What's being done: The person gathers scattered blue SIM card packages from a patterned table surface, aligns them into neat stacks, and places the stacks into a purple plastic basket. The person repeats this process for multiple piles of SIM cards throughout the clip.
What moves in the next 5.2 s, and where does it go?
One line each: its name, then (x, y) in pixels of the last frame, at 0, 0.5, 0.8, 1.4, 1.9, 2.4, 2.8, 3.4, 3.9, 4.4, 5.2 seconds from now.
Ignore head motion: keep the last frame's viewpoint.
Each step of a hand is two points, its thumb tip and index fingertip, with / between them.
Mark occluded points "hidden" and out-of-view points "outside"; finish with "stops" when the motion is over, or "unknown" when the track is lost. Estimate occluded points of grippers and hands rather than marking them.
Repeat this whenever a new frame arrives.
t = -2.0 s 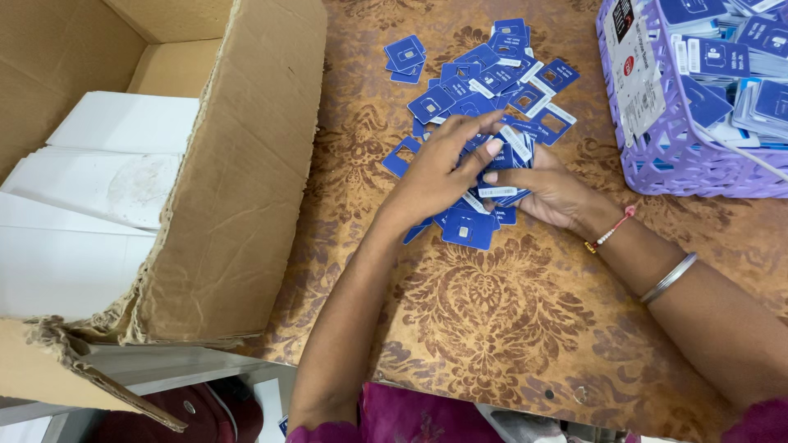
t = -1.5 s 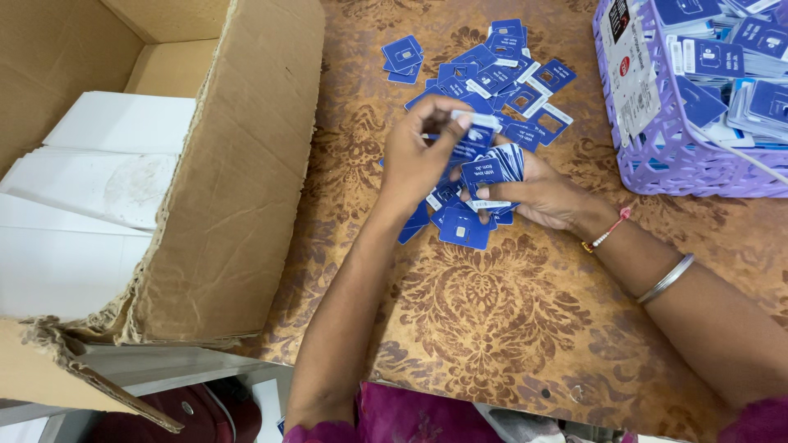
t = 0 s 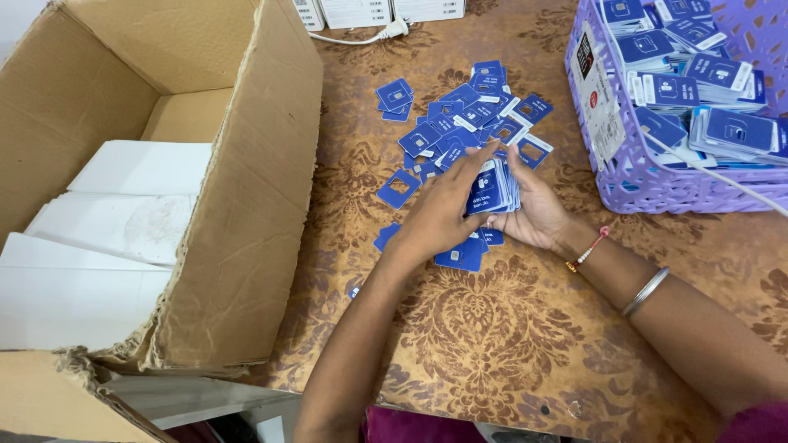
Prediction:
thick stack of blue SIM cards: (492, 187) (489, 195) (486, 199) (483, 193) (501, 182) (590, 132) (757, 41) (766, 64) (770, 76) (787, 74) (783, 99)
left hand: (489, 222)/(495, 137) (490, 227)/(498, 143) (488, 231)/(499, 149) (498, 225)/(488, 136) (526, 241)/(493, 140) (554, 169)/(532, 109) (726, 174)/(733, 112) (704, 182)/(698, 164) (700, 182)/(697, 162) (711, 182)/(704, 162) (673, 181)/(651, 161)
right hand: (519, 152)/(474, 157) (501, 158)/(468, 165) (505, 164)/(467, 166) (496, 170)/(468, 174) (488, 186)/(478, 158) (586, 138)/(556, 107) (733, 60)/(719, 24) (784, 100)/outside (751, 100)/outside (758, 106)/outside (563, 136)/(548, 105)

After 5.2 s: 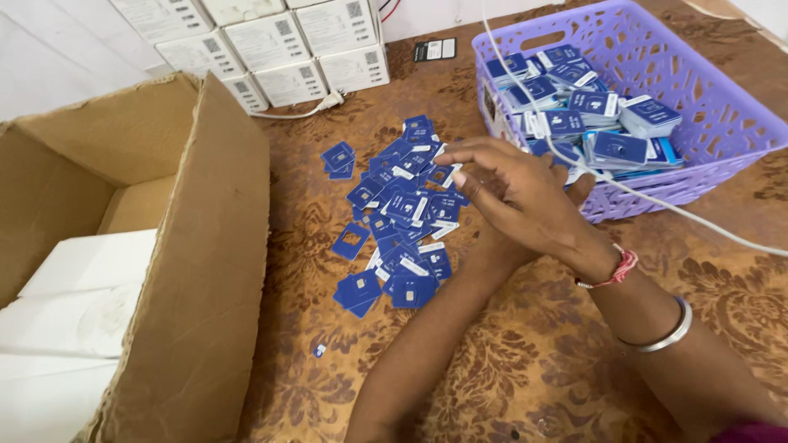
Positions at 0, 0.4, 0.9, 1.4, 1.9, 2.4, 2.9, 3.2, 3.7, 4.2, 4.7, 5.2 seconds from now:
stack of blue SIM cards: hidden hidden hidden hidden hidden hidden hidden (400, 226) (398, 220) (385, 213) (406, 222) (397, 214)
loose pile of blue SIM cards: (400, 209) (400, 209) (402, 212) (407, 206) (413, 209) (404, 212) (389, 226) (373, 229) (370, 220) stops
left hand: (573, 199)/(553, 185) (434, 245)/(429, 211) (366, 208)/(358, 194) (367, 151)/(338, 143) (438, 181)/(423, 154) (432, 271)/(387, 209) (424, 251)/(378, 198) (414, 246)/(375, 195) (404, 239)/(390, 203) (393, 224)/(377, 194) (415, 245)/(399, 198) (402, 227)/(365, 190)
right hand: (457, 180)/(441, 157) (416, 206)/(410, 191) (427, 187)/(433, 165) (435, 180)/(431, 169) (457, 173)/(451, 159) (446, 163)/(454, 134) (417, 196)/(407, 185) (407, 195)/(393, 179) (421, 184)/(408, 169) (416, 181)/(399, 169) (414, 193)/(385, 196) (411, 190)/(385, 178)

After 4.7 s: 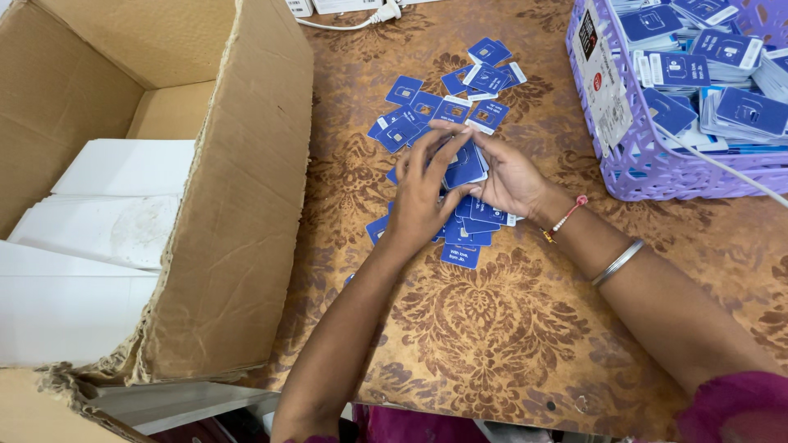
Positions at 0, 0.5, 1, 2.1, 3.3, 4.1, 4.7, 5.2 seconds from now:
stack of blue SIM cards: (464, 165) (456, 154) (447, 162) (472, 185) (503, 158) (534, 143) (516, 146) (539, 132)
left hand: (470, 193)/(465, 135) (462, 170)/(426, 120) (462, 177)/(432, 136) (479, 218)/(475, 148) (506, 223)/(475, 142) (463, 178)/(465, 148) (476, 146)/(472, 125) (443, 136)/(432, 104)
right hand: (479, 132)/(442, 132) (478, 128)/(446, 110) (470, 129)/(435, 125) (494, 148)/(458, 159) (525, 120)/(484, 117) (550, 109)/(526, 102) (504, 126)/(492, 125) (520, 117)/(518, 109)

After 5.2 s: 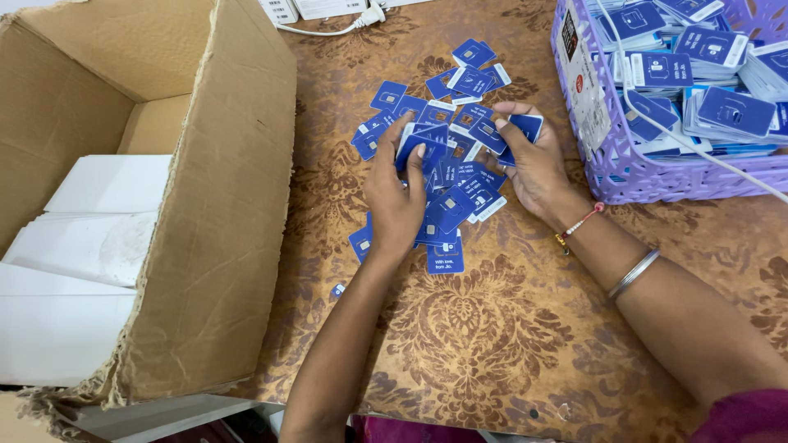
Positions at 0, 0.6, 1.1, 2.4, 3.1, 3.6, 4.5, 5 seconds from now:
stack of blue SIM cards: (520, 135) (491, 156) (481, 165) (507, 144) (475, 165) (505, 148) (464, 175) (471, 187)
left hand: (419, 148)/(405, 116) (475, 193)/(492, 165) (484, 193)/(473, 151) (466, 239)/(456, 206) (451, 186)/(444, 176) (459, 266)/(460, 210) (427, 164)/(426, 131) (461, 218)/(467, 149)
right hand: (499, 122)/(497, 113) (498, 130)/(469, 119) (491, 122)/(460, 128) (516, 114)/(496, 112) (479, 138)/(455, 131) (497, 130)/(489, 112) (462, 156)/(445, 139) (485, 134)/(458, 143)

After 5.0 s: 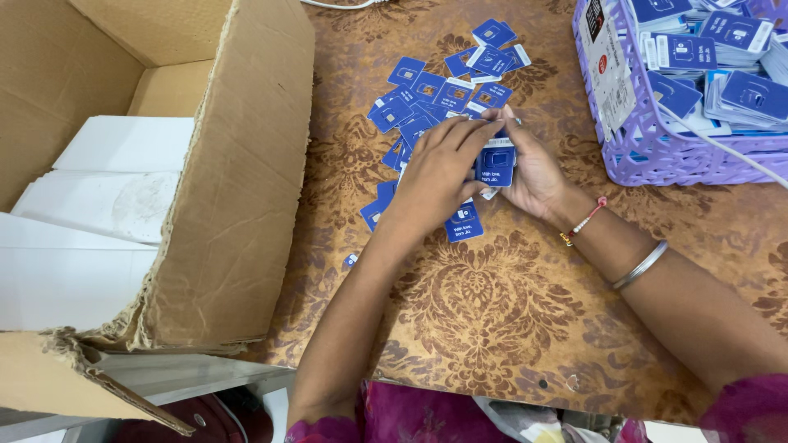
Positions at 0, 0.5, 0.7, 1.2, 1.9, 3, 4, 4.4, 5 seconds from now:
stack of blue SIM cards: (495, 161) (512, 132) (512, 131) (512, 132) (510, 132) (504, 133) (489, 162) (480, 156) (477, 149)
loose pile of blue SIM cards: (440, 111) (439, 128) (441, 126) (441, 127) (442, 97) stops
left hand: (482, 193)/(496, 119) (468, 209)/(435, 138) (457, 199)/(433, 136) (437, 223)/(424, 143) (410, 145)/(415, 97) (460, 134)/(451, 109) (496, 220)/(480, 106) (477, 190)/(476, 115) (483, 181)/(471, 113)
right hand: (512, 108)/(483, 117) (531, 95)/(503, 95) (532, 94)/(501, 97) (530, 95)/(502, 98) (526, 96)/(500, 99) (503, 115)/(496, 98) (488, 136)/(476, 119) (492, 128)/(464, 133) (491, 125)/(463, 115)

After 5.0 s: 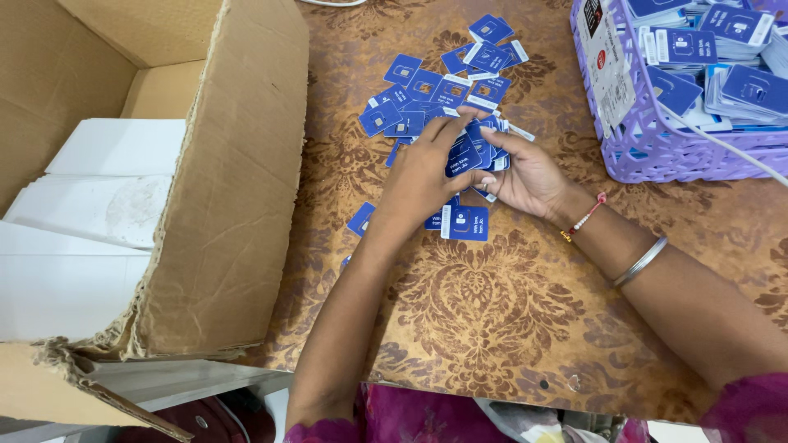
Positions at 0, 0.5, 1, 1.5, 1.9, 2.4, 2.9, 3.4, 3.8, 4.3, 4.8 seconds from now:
stack of blue SIM cards: (475, 149) (485, 157) (478, 153) (476, 146) (488, 170) (474, 147) (475, 151) (479, 145) (481, 154) (481, 148) (478, 164)
left hand: (482, 182)/(469, 112) (488, 195)/(490, 119) (491, 182)/(485, 128) (475, 172)/(474, 106) (480, 202)/(507, 133) (481, 158)/(460, 104) (469, 154)/(456, 117) (477, 169)/(474, 111) (477, 183)/(487, 120) (479, 177)/(472, 107) (468, 195)/(495, 131)
right hand: (489, 125)/(461, 114) (503, 104)/(457, 129) (495, 122)/(462, 119) (498, 112)/(465, 126) (502, 106)/(463, 144) (503, 120)/(472, 129) (491, 125)/(464, 130) (489, 132)/(470, 126) (499, 123)/(470, 134) (496, 119)/(466, 124) (487, 141)/(468, 138)

